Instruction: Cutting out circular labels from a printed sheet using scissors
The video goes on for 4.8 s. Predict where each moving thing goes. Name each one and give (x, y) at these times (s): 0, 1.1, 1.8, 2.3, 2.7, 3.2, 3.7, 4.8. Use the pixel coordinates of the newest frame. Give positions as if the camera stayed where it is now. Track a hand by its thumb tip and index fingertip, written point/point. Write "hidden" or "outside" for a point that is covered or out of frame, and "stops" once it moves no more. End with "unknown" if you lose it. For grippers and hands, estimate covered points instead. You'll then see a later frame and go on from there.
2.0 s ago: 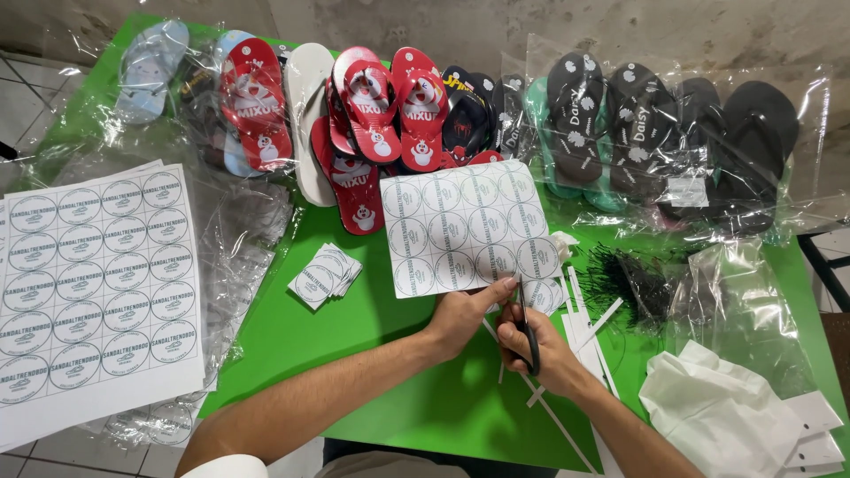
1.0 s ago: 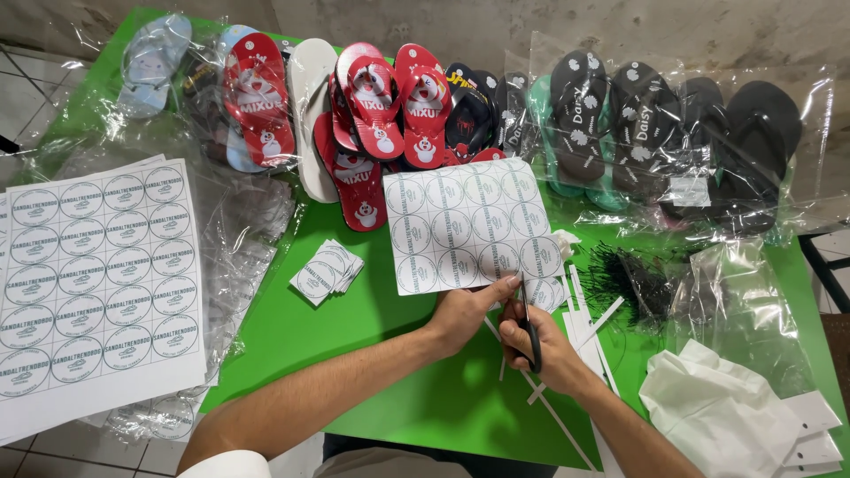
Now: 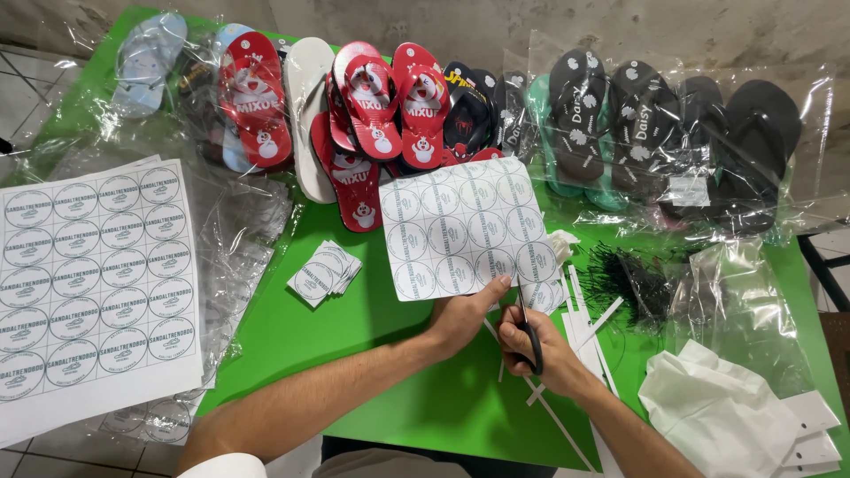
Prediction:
left hand: (506, 275)/(513, 264) (506, 277)/(517, 274) (505, 283)/(511, 284) (506, 283)/(518, 285) (507, 285)/(520, 289) (507, 286)/(525, 296) (509, 286)/(518, 311) (511, 289)/(516, 314)

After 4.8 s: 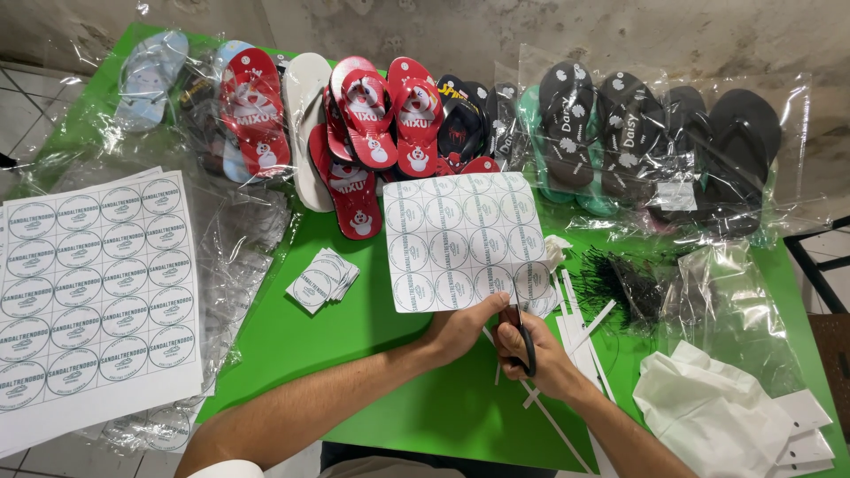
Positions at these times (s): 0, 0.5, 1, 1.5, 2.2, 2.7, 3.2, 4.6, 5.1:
left hand: (506, 293)/(511, 318) (507, 295)/(514, 320) (508, 295)/(522, 320) (508, 296)/(516, 324) (510, 298)/(517, 331) stops

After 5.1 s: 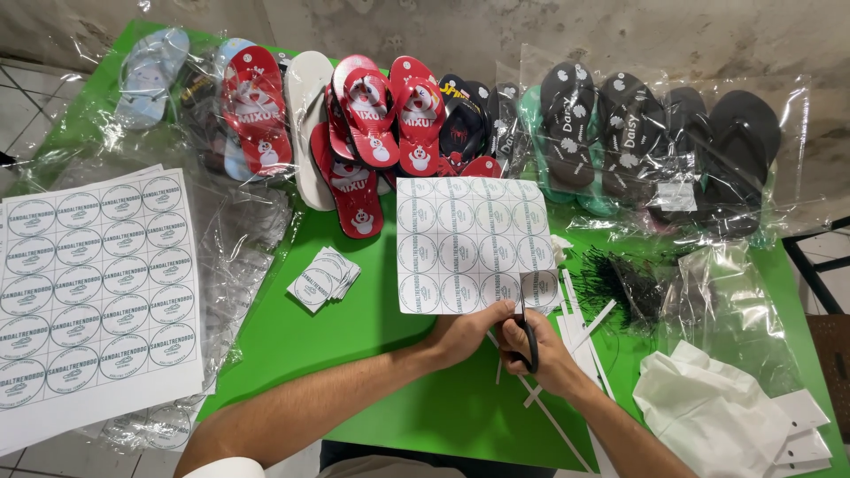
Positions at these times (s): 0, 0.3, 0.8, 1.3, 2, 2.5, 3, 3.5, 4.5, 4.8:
printed label sheet: (474, 244) (472, 243) (455, 237) (469, 245) (479, 242) (492, 245) (461, 246) (480, 220) (473, 207) (477, 211)
black-handled scissors: (526, 327) (526, 325) (535, 329) (547, 322) (548, 322) (559, 315) (550, 323) (585, 305) (549, 326) (529, 338)
left hand: (511, 302)/(519, 335) (509, 296)/(509, 324) (491, 292)/(501, 301) (504, 304)/(519, 306) (505, 300)/(506, 323) (502, 307)/(506, 269) (485, 290)/(507, 301) (453, 289)/(451, 306) (485, 263)/(482, 270) (488, 269)/(481, 276)
right hand: (504, 329)/(511, 343) (508, 326)/(510, 339) (509, 331)/(505, 338) (514, 313)/(515, 319) (512, 317)/(520, 323) (528, 312)/(535, 316) (521, 316)/(518, 323) (563, 292)/(556, 266) (520, 314)/(511, 309) (504, 339)/(501, 336)

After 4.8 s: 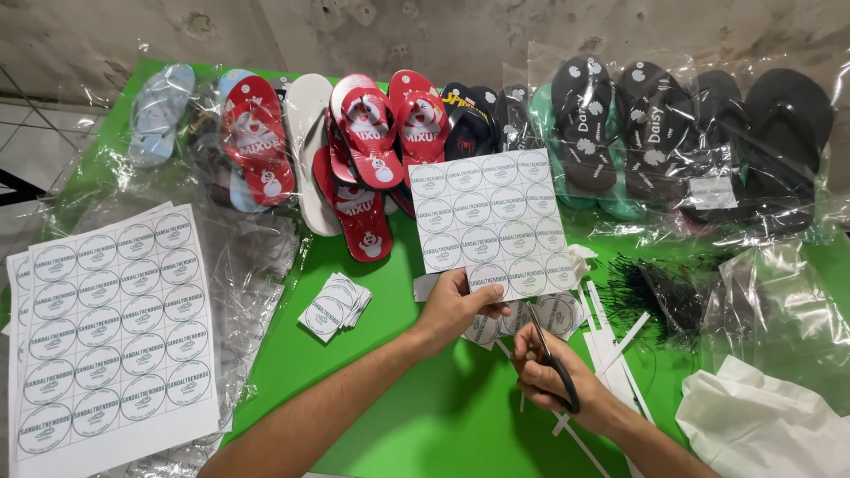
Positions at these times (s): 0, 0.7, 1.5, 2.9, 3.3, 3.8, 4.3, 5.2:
black-handled scissors: (551, 362) (535, 354) stops
left hand: (503, 286)/(497, 294) (510, 293)/(503, 296) (515, 297)/(504, 302) (510, 293)/(501, 323) (511, 292)/(496, 326) stops

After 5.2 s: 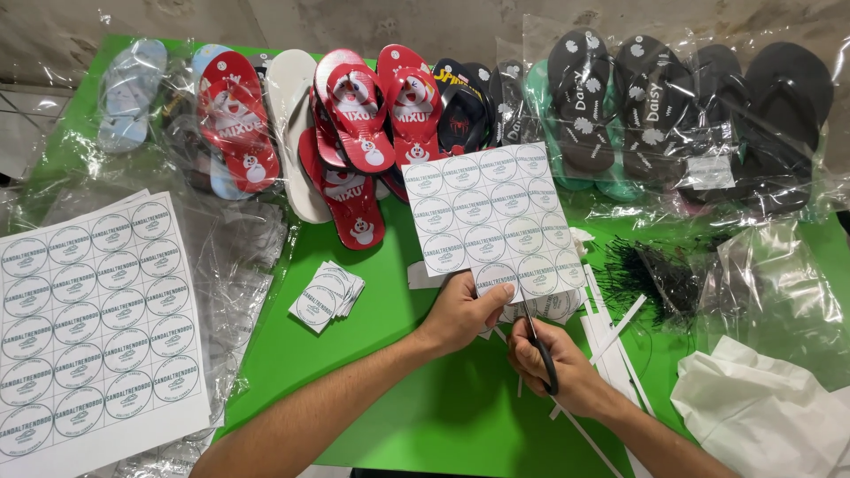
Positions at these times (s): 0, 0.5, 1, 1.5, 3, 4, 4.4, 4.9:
printed label sheet: (489, 222) (493, 224) (493, 225) (495, 225) (493, 229) (496, 233) stops
left hand: (513, 286)/(490, 321) (514, 288)/(493, 321) (514, 290)/(491, 321) (515, 290)/(490, 320) (508, 285)/(517, 286) stops

